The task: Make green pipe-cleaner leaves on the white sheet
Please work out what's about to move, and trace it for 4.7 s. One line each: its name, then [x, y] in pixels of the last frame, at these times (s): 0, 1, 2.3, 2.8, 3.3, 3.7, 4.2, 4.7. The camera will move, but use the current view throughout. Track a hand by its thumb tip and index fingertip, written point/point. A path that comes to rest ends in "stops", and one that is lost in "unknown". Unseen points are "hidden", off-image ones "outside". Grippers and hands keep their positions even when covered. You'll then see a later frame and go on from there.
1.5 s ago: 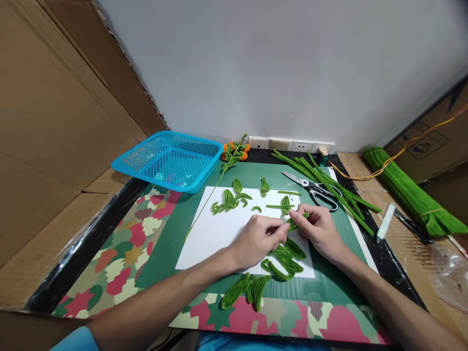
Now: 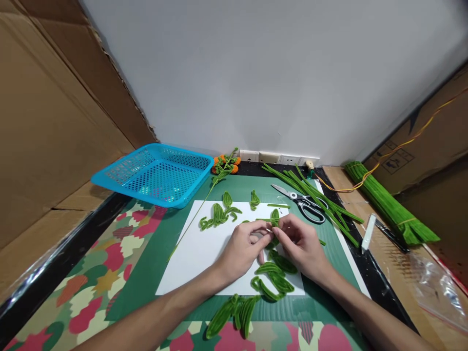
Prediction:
left hand: [275, 235]/[275, 234] [273, 239]/[270, 239] [273, 230]/[265, 235] [276, 232]/[270, 235] [277, 230]/[274, 239] [277, 234]/[270, 245] [277, 236]/[267, 243] [275, 236]/[265, 245]
right hand: [275, 229]/[281, 236] [271, 238]/[268, 233] [276, 229]/[265, 228] [275, 225]/[268, 230] [281, 216]/[275, 221] [273, 225]/[270, 227] [277, 221]/[271, 221] [275, 221]/[269, 221]

